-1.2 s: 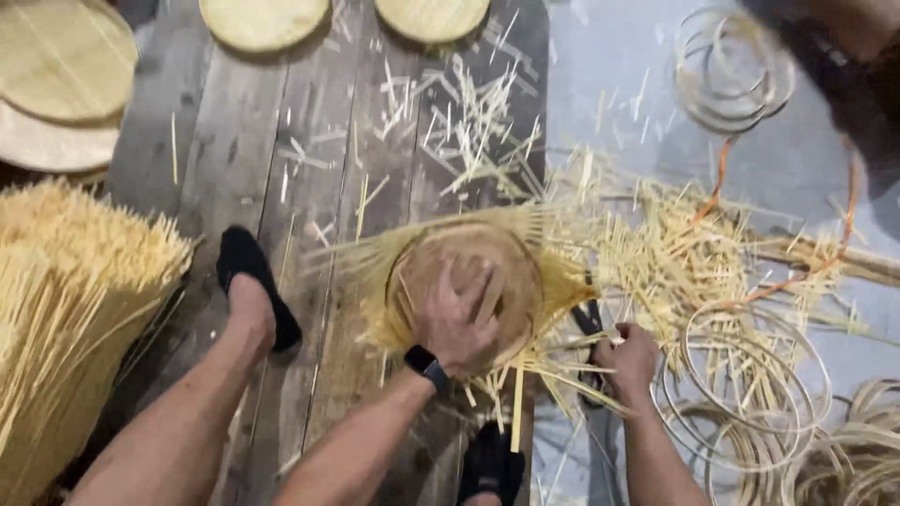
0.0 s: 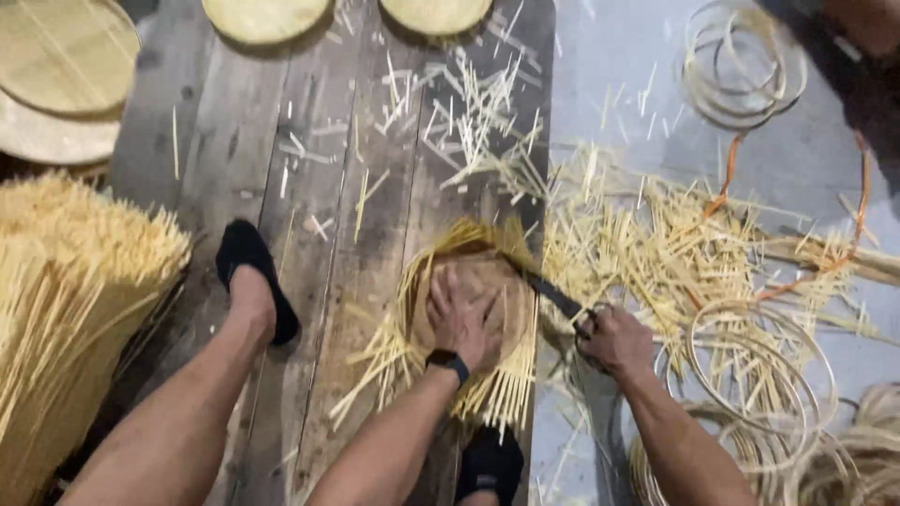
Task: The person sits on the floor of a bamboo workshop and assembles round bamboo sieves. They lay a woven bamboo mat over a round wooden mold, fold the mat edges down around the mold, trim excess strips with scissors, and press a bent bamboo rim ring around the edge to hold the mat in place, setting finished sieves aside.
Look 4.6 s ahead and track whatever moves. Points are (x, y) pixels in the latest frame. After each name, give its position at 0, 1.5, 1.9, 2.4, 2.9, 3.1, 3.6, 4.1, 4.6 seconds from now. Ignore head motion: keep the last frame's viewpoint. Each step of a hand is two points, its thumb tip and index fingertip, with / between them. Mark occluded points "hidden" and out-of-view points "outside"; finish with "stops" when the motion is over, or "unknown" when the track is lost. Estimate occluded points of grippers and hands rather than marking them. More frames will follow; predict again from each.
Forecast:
black scissors: (565, 304) (550, 292) (539, 291) (536, 295) (541, 291) (549, 301) (559, 307) stops
round wooden mold: (471, 306) (475, 322) (478, 327) (473, 330) stops
left hand: (501, 336)/(496, 293) (495, 347)/(483, 281) (486, 361)/(499, 293) (469, 331)/(496, 298) (507, 356)/(494, 304) (492, 365)/(497, 313) (510, 361)/(495, 302) (496, 363)/(492, 297) (489, 361)/(483, 289)
right hand: (580, 336)/(596, 332) (585, 324)/(591, 317) (588, 317)/(594, 317) (571, 318)/(582, 306) (573, 320)/(577, 309) (592, 323)/(592, 316) (591, 332)/(601, 324) (585, 344)/(590, 326) (583, 338)/(591, 323)

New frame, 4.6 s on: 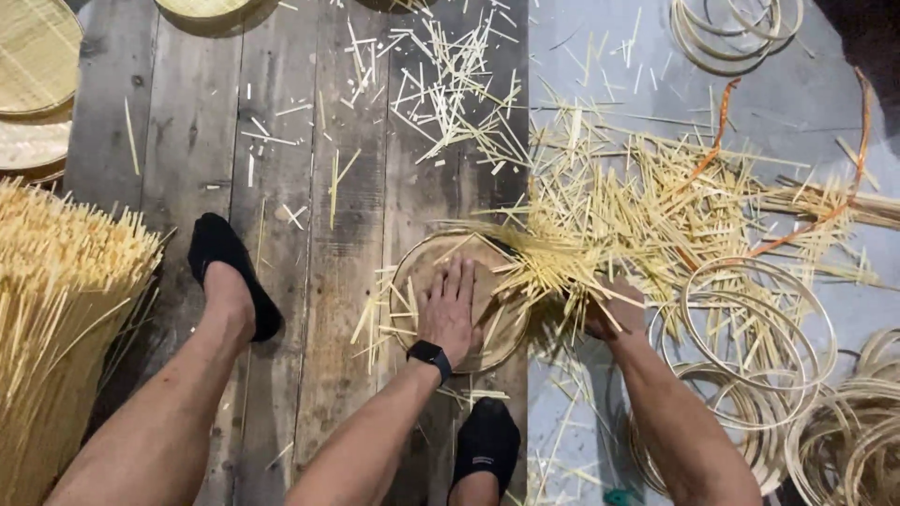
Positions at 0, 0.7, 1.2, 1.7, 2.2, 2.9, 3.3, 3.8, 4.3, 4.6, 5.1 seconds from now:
black scissors: (546, 278) (522, 265) (516, 262) (646, 236) (538, 281) (582, 283) stops
round wooden mold: (458, 299) (455, 305) (450, 309) (446, 317) (458, 320) (471, 323) (469, 321) (463, 320) (466, 308) (462, 320) (454, 304)
woven bamboo sieve with rim: (458, 299) (455, 306) (450, 310) (446, 319) (458, 321) (468, 326) (466, 324) (463, 323) (466, 314) (462, 325) (451, 310)
left hand: (480, 332)/(468, 261) (470, 329)/(485, 275) (451, 328)/(490, 289) (483, 325)/(453, 270) (484, 353)/(478, 276) (505, 256)/(486, 254) (505, 259)/(486, 250) (410, 281)/(398, 279) (398, 311)/(413, 313) (430, 368)/(438, 366) (415, 346)/(411, 334)
right hand: (576, 302)/(584, 287) (551, 281)/(559, 267) (560, 279)/(567, 263) (629, 256)/(658, 272) (553, 310)/(584, 296) (536, 308)/(543, 304) (528, 303)/(532, 307) (532, 324)/(531, 321) (538, 336)/(526, 338) (518, 358)/(509, 361) (497, 349)/(529, 320)

